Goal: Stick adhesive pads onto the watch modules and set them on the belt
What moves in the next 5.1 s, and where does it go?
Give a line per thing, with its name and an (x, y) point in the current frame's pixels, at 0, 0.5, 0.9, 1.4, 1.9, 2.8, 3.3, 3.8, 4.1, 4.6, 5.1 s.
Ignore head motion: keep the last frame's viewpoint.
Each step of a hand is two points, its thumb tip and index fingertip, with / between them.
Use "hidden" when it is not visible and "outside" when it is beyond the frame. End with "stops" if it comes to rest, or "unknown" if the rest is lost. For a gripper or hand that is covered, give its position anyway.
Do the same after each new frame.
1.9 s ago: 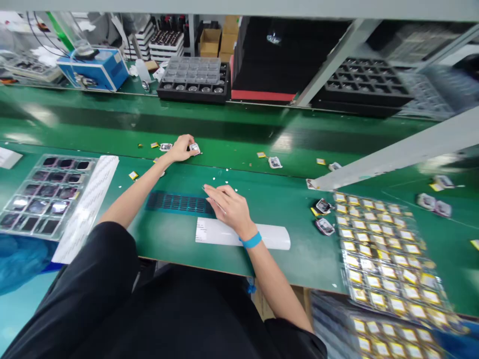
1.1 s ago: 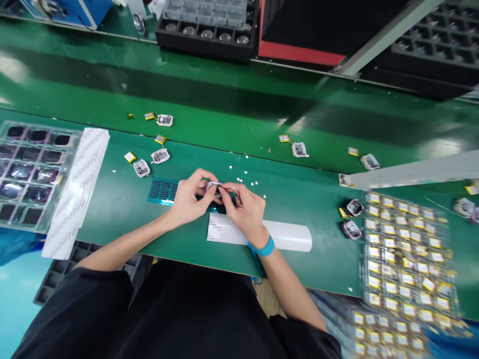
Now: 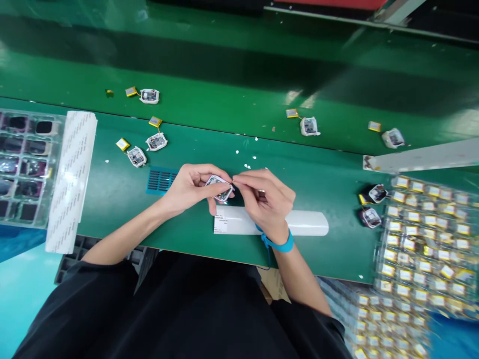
purple and white watch module with yellow battery: (219, 188) (220, 188) (223, 185) (221, 187) (219, 190) (220, 238) (216, 233) (231, 227) (239, 233) (238, 236) (235, 233)
metal tweezers: hidden hidden hidden hidden hidden (263, 223) (260, 221) (282, 232) (284, 234) (286, 236) (277, 236)
left hand: (237, 187)/(231, 185) (239, 188)/(231, 184) (235, 183)/(225, 177) (230, 188)/(222, 180) (229, 186)/(220, 185) (219, 239)/(229, 237) (215, 233)/(226, 230) (239, 240)/(241, 223) (243, 246)/(252, 227) (242, 248)/(250, 228) (237, 235)/(246, 226)
right hand: (237, 181)/(230, 182) (237, 181)/(228, 179) (238, 177)/(228, 169) (244, 186)/(224, 178) (225, 182)/(225, 184) (263, 216)/(258, 243) (256, 215)/(248, 222) (286, 225)/(268, 227) (287, 227)/(269, 229) (286, 228)/(268, 231) (275, 230)/(258, 229)

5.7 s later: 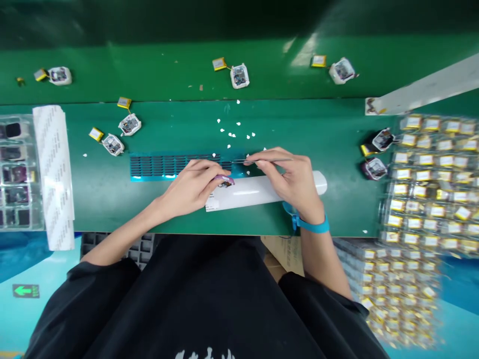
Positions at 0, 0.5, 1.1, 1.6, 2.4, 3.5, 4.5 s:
purple and white watch module with yellow battery: (225, 182) (223, 174) (170, 117) (170, 131) (168, 130) hidden (136, 60)
white watch module with yellow battery: (239, 76) (239, 76) (239, 76) (239, 76) (239, 76) (239, 76) (203, 154)
metal tweezers: (258, 162) (250, 166) (243, 152) (214, 176) (214, 176) (230, 161) (229, 167)
left hand: (221, 179)/(229, 178) (219, 172)/(227, 172) (172, 112)/(179, 125) (181, 133)/(166, 143) (186, 134)/(170, 147) (181, 71)/(178, 54) (211, 155)/(221, 143)
right hand: (254, 161)/(243, 165) (247, 167)/(234, 168) (239, 150)/(223, 138) (214, 175)/(200, 173) (213, 178)/(191, 175) (227, 159)/(212, 149) (215, 155)/(211, 149)

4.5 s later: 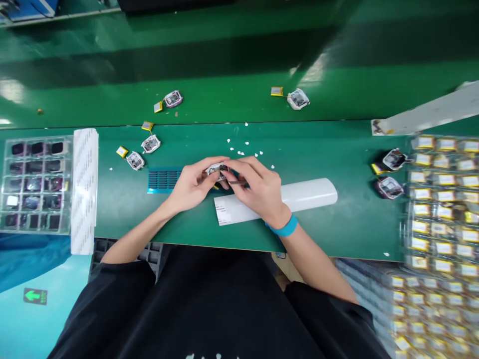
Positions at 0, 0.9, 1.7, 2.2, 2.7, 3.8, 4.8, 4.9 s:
white watch module with yellow battery: (217, 172) (213, 175) (216, 181) (216, 177) (214, 182) (223, 227) (214, 223) (214, 223)
metal tweezers: (239, 182) (244, 188) (243, 183) (241, 196) (233, 201) (302, 238) (261, 212) (266, 211)
left hand: (223, 172)/(232, 161) (216, 169)/(225, 169) (233, 174)/(227, 176) (225, 172)/(216, 168) (221, 174)/(213, 177) (223, 231)/(229, 228) (212, 223)/(221, 222) (212, 224)/(220, 223)
right hand: (226, 172)/(223, 167) (223, 174)/(219, 173) (249, 162)/(233, 150) (236, 176)/(220, 169) (229, 179)/(215, 171) (304, 242)/(255, 223) (245, 206)/(236, 212) (249, 205)/(240, 211)

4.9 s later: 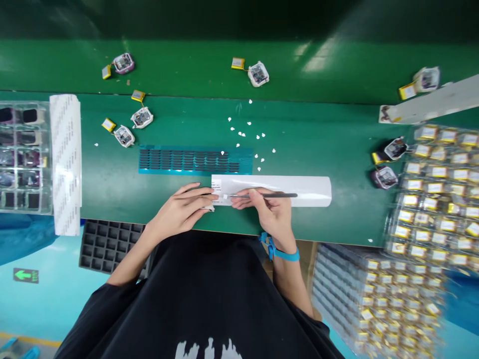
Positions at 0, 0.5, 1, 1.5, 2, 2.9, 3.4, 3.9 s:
white watch module with yellow battery: (209, 207) (219, 202) (223, 203) (220, 204) (222, 188) (213, 136) (198, 129) (192, 131)
metal tweezers: (263, 195) (273, 190) (270, 194) (267, 193) (274, 171) (298, 159) (239, 186) (225, 185)
left hand: (207, 207)/(215, 207) (230, 217)/(233, 196) (233, 215)/(238, 196) (229, 214)/(237, 198) (221, 188)/(229, 185) (209, 135)/(223, 142) (202, 128)/(195, 134) (202, 129)/(185, 141)
right hand: (247, 188)/(236, 195) (259, 181)/(238, 196) (250, 184)/(233, 198) (244, 186)/(228, 199) (255, 172)/(243, 175) (269, 150)/(260, 129) (224, 165)/(207, 162) (216, 168)/(195, 163)

